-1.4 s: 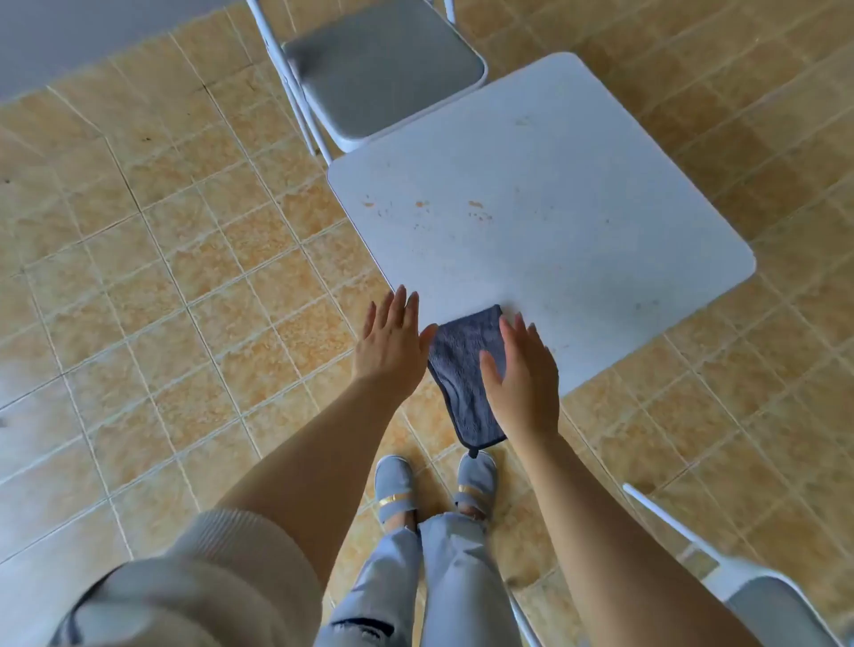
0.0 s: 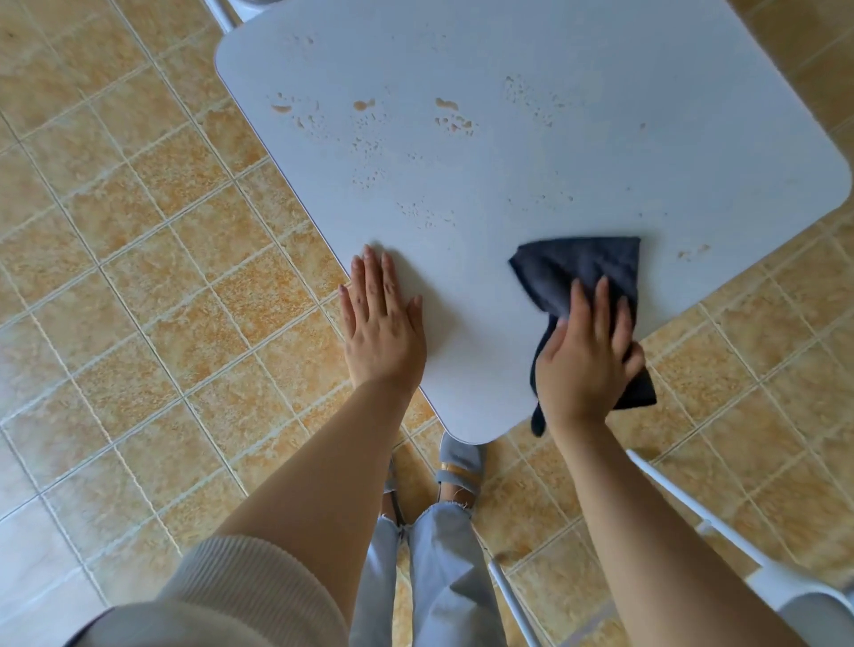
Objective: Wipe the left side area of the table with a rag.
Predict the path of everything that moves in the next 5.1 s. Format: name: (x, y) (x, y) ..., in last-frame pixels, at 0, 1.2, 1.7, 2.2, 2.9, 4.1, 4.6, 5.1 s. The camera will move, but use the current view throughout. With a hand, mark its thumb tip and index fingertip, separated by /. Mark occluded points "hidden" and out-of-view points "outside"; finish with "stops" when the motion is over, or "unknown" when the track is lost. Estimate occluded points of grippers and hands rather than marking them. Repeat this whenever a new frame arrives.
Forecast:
dark gray rag: (584, 313) (651, 291) (639, 314) (680, 291) (734, 249) (773, 193) (759, 204) (711, 163)
left hand: (407, 293)/(373, 254) (498, 298)/(492, 252) (499, 295)/(493, 250) (589, 262)/(599, 218) (589, 259)/(600, 214) (586, 236)/(580, 192) stops
right hand: (568, 320)/(580, 288) (624, 290)/(645, 270) (619, 313)/(631, 290) (654, 306)/(683, 292) (698, 248)/(723, 227) (732, 192)/(755, 175) (723, 213)/(738, 192) (673, 180)/(686, 154)

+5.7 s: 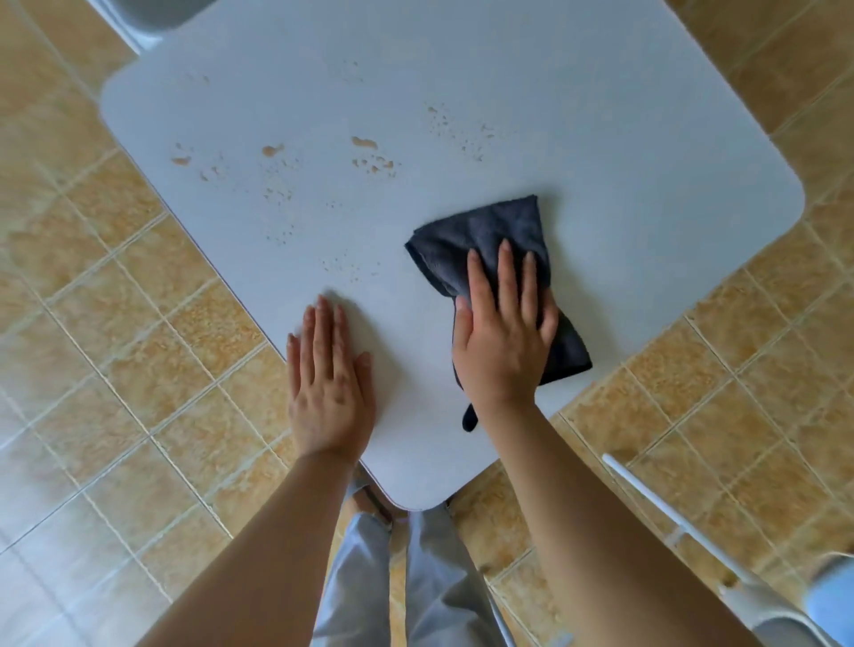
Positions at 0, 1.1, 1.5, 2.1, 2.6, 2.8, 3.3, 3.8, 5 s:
dark gray rag: (496, 287) (389, 267) (426, 308) (419, 249) (341, 249) (396, 224) (368, 225) (270, 171) (209, 178)
left hand: (354, 349)/(325, 308) (293, 327)/(258, 284) (273, 332)/(245, 287) (274, 330)/(245, 289) (269, 316)/(236, 278) (254, 293)/(220, 255) (235, 270)/(192, 242) (250, 288)/(208, 257) (283, 323)/(246, 291)
right hand: (476, 298)/(489, 262) (361, 275)/(373, 238) (404, 310)/(416, 273) (391, 254)/(403, 218) (330, 267)/(326, 227) (366, 223)/(372, 186) (348, 234)/(348, 196) (264, 198)/(252, 162) (213, 214)/(187, 182)

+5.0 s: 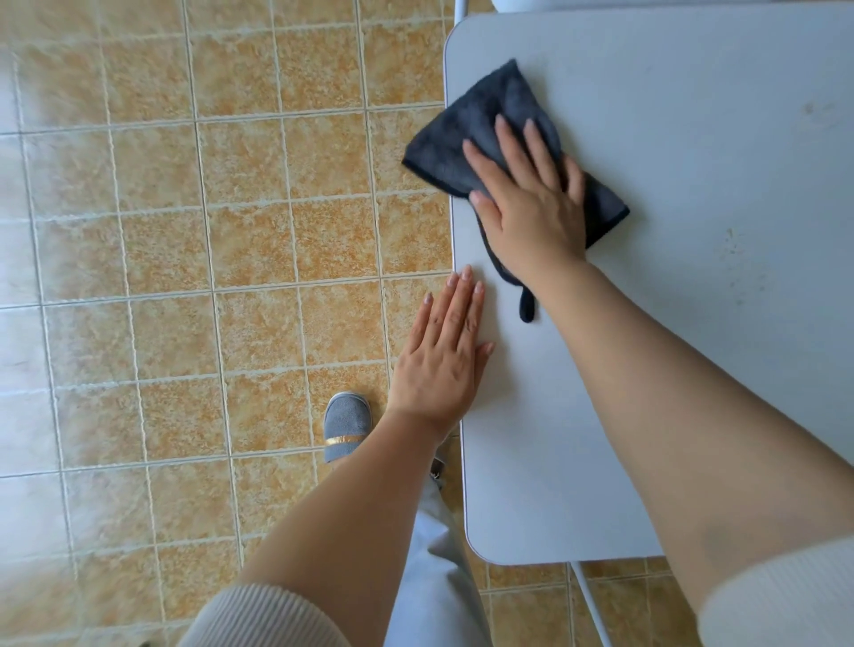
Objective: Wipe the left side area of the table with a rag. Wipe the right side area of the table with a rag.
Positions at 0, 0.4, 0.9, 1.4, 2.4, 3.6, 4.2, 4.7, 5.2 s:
dark gray rag: (507, 167) (598, 192) (635, 271) (610, 206) (670, 81) (633, 131) (674, 182) (607, 121) (588, 320)
left hand: (485, 335)/(468, 283) (483, 336)/(467, 283) (498, 210)/(474, 155) (510, 181)/(496, 127) (504, 182)/(491, 128) (497, 196)/(487, 151) (515, 181)/(500, 126) (516, 177)/(498, 127) (549, 251)/(530, 198)
right hand: (486, 199)/(482, 155) (562, 200)/(573, 156) (611, 267)/(630, 232) (590, 212)/(608, 178) (624, 72)/(648, 38) (611, 132)/(618, 93) (649, 171)/(669, 139) (574, 132)/(588, 94) (553, 326)/(578, 291)

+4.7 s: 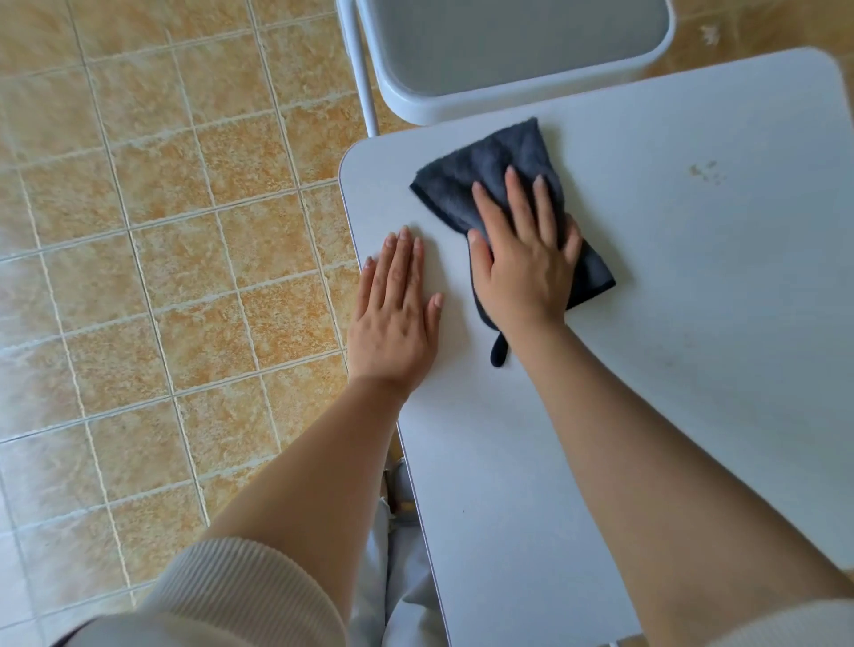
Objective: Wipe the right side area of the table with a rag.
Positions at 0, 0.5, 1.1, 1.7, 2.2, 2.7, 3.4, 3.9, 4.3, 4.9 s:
dark gray rag: (510, 216) (529, 413) (606, 451) (649, 541) (650, 560) (769, 399) (771, 344) (780, 404) (708, 305) (788, 278)
left hand: (431, 289)/(405, 241) (474, 362)/(448, 308) (488, 399)/(468, 338) (479, 426)/(465, 372) (568, 442)/(550, 385) (600, 385)/(580, 332) (588, 373)/(576, 322) (601, 357)/(582, 307) (604, 296)/(587, 248) (598, 297)/(587, 247)
right hand: (481, 230)/(487, 193) (497, 423)/(514, 385) (562, 445)/(590, 415) (627, 518)/(653, 489) (626, 558)/(648, 524) (730, 383)/(754, 357) (736, 335)/(762, 304) (751, 388)/(773, 359) (686, 317)/(700, 282) (747, 272)/(777, 242)

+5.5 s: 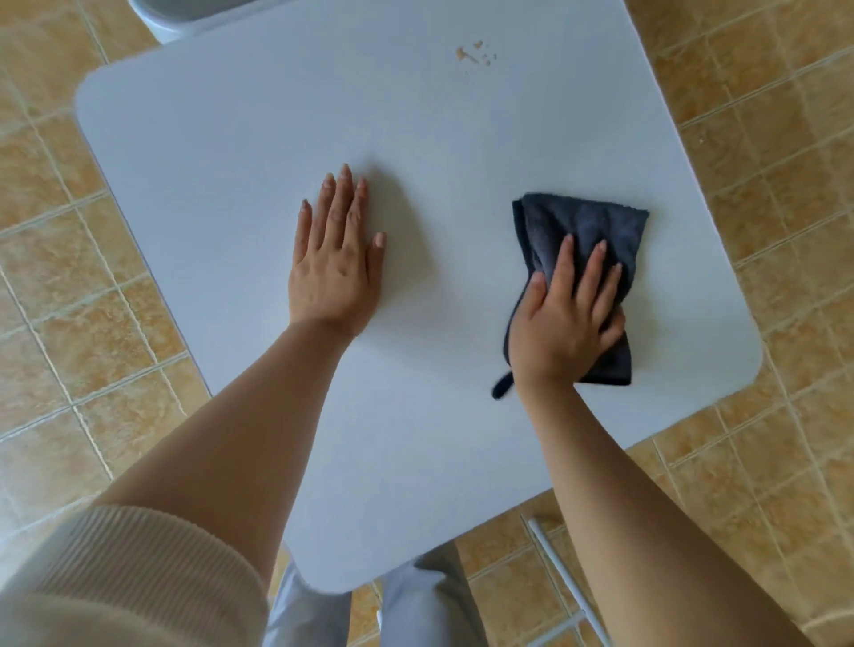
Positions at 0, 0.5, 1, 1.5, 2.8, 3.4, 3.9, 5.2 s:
dark gray rag: (576, 283) (488, 380) (501, 408) (636, 338) (736, 305) (696, 226) (662, 162) (544, 217)
left hand: (368, 240)/(344, 191) (336, 344)/(313, 294) (430, 372)/(414, 315) (459, 343)/(440, 291) (549, 238)/(534, 189) (549, 239)/(534, 191) (549, 239)/(531, 191) (330, 133)/(302, 81)
right hand: (538, 273)/(565, 245) (464, 388)/(477, 351) (484, 413)/(509, 380) (610, 324)/(639, 296) (722, 289)/(741, 263) (687, 230)/(704, 202) (636, 160)/(657, 127) (512, 200)/(537, 170)

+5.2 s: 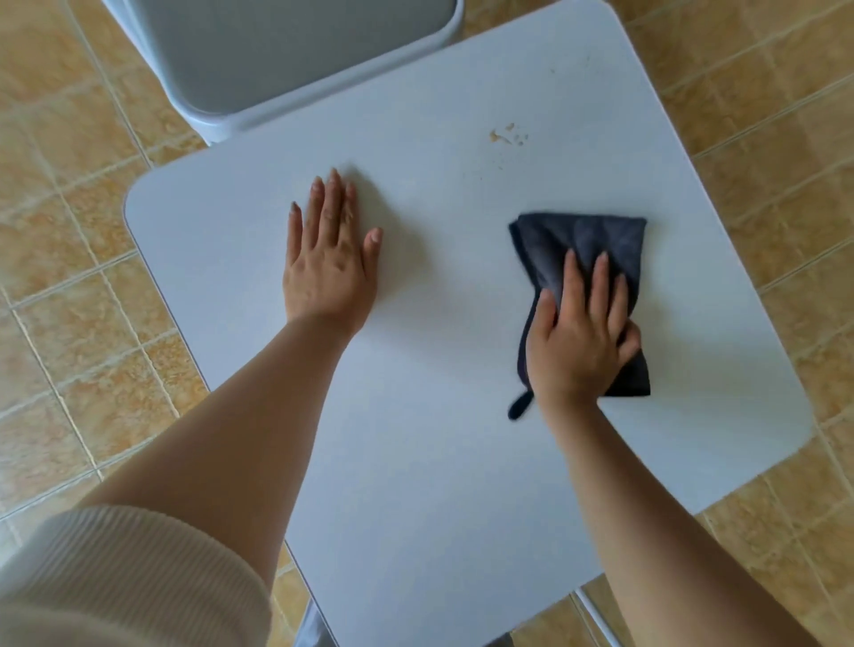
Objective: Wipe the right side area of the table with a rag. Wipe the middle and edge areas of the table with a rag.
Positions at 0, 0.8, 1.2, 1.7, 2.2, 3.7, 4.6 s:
dark gray rag: (582, 296) (571, 207) (534, 231) (563, 90) (622, 175) (545, 191) (445, 95)
left hand: (370, 228)/(341, 179) (376, 210)/(348, 166) (407, 164)/(378, 121) (405, 170)/(378, 125) (404, 168)/(379, 123) (305, 291)/(275, 248) (303, 292)/(272, 247)
right hand: (549, 281)/(572, 250) (529, 198)/(551, 162) (520, 238)/(530, 205) (531, 91)/(548, 54) (588, 168)/(610, 137) (507, 193)/(529, 157) (413, 102)/(416, 62)

